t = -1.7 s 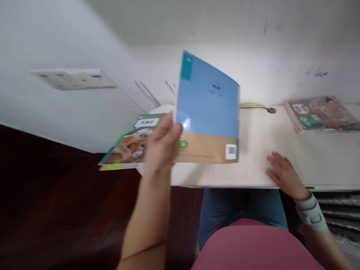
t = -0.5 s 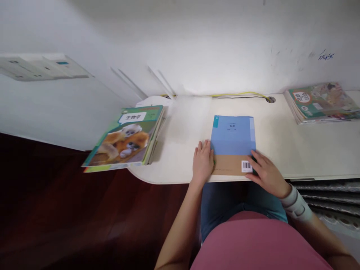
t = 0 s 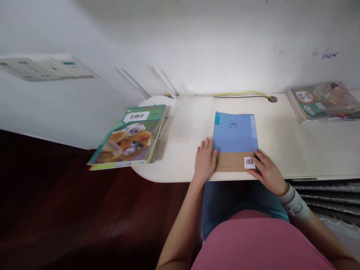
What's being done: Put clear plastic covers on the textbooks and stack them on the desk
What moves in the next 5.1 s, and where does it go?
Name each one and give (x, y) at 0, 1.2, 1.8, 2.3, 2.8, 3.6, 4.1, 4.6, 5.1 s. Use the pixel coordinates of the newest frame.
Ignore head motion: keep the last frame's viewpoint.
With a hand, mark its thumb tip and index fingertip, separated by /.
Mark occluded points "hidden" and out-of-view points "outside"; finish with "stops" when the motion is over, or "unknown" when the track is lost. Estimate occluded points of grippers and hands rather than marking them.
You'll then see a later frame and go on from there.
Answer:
blue physics textbook: (235, 143) (242, 142) (244, 141) (243, 142) (243, 140) (248, 140) stops
clear plastic book cover: hidden (242, 142) (242, 142) (244, 143) (245, 141) (249, 141) stops
left hand: (216, 150)/(213, 140) (275, 166)/(275, 155) (280, 162)/(281, 151) (276, 165)/(277, 154) (279, 160)/(278, 148) (277, 141)/(277, 133) (277, 137)/(271, 125) (276, 160)/(273, 141) (277, 162)/(276, 142)
right hand: (249, 172)/(249, 157) (288, 158)/(284, 146) (293, 159)/(284, 147) (278, 162)/(279, 151) (286, 163)/(285, 149) (281, 164)/(279, 153) (280, 164)/(278, 153) (287, 159)/(286, 147) unknown

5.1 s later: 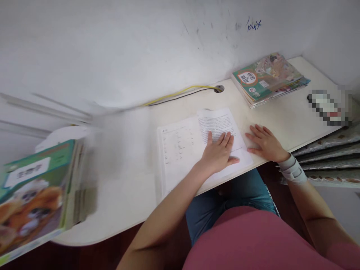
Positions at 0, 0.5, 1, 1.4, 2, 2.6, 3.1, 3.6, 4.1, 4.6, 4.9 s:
blue physics textbook: (202, 149) (203, 147) (205, 149) (206, 149) (209, 148) (208, 147) (212, 144) (208, 149) stops
clear plastic book cover: (201, 149) (202, 148) (204, 150) (205, 150) (208, 149) stops
left hand: (239, 157)/(235, 136) (238, 155)/(229, 133) (241, 155)/(235, 135) (244, 154)/(239, 132) (239, 156)/(229, 133) (244, 154)/(234, 131) (181, 159)/(166, 149) (175, 163)/(164, 151) (174, 163)/(164, 151) (175, 164)/(163, 151) (171, 163)/(163, 151)

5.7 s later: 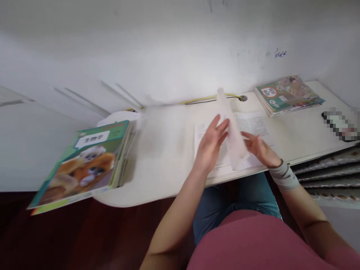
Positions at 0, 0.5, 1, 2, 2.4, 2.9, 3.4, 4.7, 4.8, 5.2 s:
blue physics textbook: (234, 139) (238, 139) (239, 140) (249, 135) (250, 136) (253, 136) (251, 137) (243, 142) stops
clear plastic book cover: (232, 144) (236, 141) (237, 142) (241, 140) (241, 140) (241, 140) (226, 142) (219, 149) stops
left hand: (213, 130)/(219, 115) (218, 139)/(212, 129) (211, 145)/(204, 137) (245, 138)/(250, 145) (251, 141)/(253, 146) (246, 149)/(246, 147) (205, 165)/(192, 155) (207, 163)/(206, 156) (207, 163)/(206, 157) (204, 161)/(207, 162)
right hand: (254, 137)/(236, 134) (272, 143)/(268, 132) (274, 140)/(276, 126) (251, 164)/(250, 140) (253, 163)/(255, 137) (257, 161)/(254, 140) (239, 164)/(228, 154) (220, 173)/(215, 155) stops

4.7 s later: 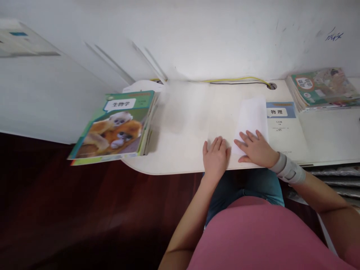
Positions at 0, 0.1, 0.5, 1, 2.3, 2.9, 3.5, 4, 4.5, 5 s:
blue physics textbook: (268, 133) (267, 133) (268, 132) (265, 132) (263, 133) (260, 131) (261, 131) (259, 131) stops
clear plastic book cover: (245, 135) (245, 135) (247, 134) (248, 134) stops
left hand: (228, 148)/(226, 140) (228, 148)/(227, 141) (225, 145)/(226, 147) (227, 147)/(227, 140) (231, 150)/(229, 141) (252, 147)/(244, 128) (268, 155)/(254, 134) (262, 150)/(247, 132) (267, 152)/(257, 133) (263, 155)/(254, 137)
right hand: (238, 160)/(235, 141) (237, 160)/(235, 140) (237, 161)/(235, 141) (228, 178)/(229, 150) (241, 109)/(239, 101) (247, 119)/(247, 105) (250, 117)/(249, 102) (248, 122)/(246, 106) (249, 120)/(249, 103) (246, 125)/(246, 107)

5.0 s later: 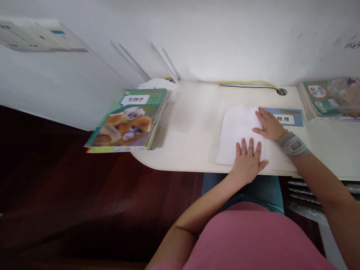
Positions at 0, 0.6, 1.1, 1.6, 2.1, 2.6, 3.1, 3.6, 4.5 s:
clear plastic book cover: (255, 137) (256, 138) (251, 142) (267, 133) (266, 133) (269, 134) (269, 135) stops
left hand: (267, 162)/(259, 143) (252, 155)/(245, 140) (210, 143)/(206, 129) (253, 142)/(244, 119) (239, 130)/(229, 116) (238, 124)/(235, 131) (238, 122)/(235, 131) (241, 122)/(244, 122) (243, 126)/(245, 123)
right hand: (252, 130)/(253, 112) (248, 131)/(251, 116) (246, 177)/(253, 152) (286, 152)/(290, 139) (291, 145)/(303, 128) (265, 100)/(263, 100) (256, 116)/(253, 120) (248, 119)/(246, 119) (254, 116)/(253, 119)

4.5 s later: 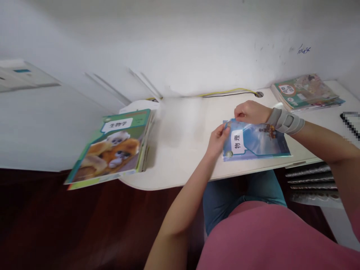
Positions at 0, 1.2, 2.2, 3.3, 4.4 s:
blue physics textbook: (255, 138) (252, 135) (249, 135) (247, 137) (247, 138)
clear plastic book cover: (255, 135) (252, 133) (249, 135) (247, 137) (247, 137)
left hand: (230, 129)/(232, 127) (225, 120)/(221, 121) (249, 123)/(240, 116) (241, 127)/(235, 119) (221, 121)/(220, 117)
right hand: (238, 118)/(238, 121) (279, 118)/(279, 119) (270, 111)/(266, 107) (247, 127)/(245, 119) (256, 120)/(253, 115)

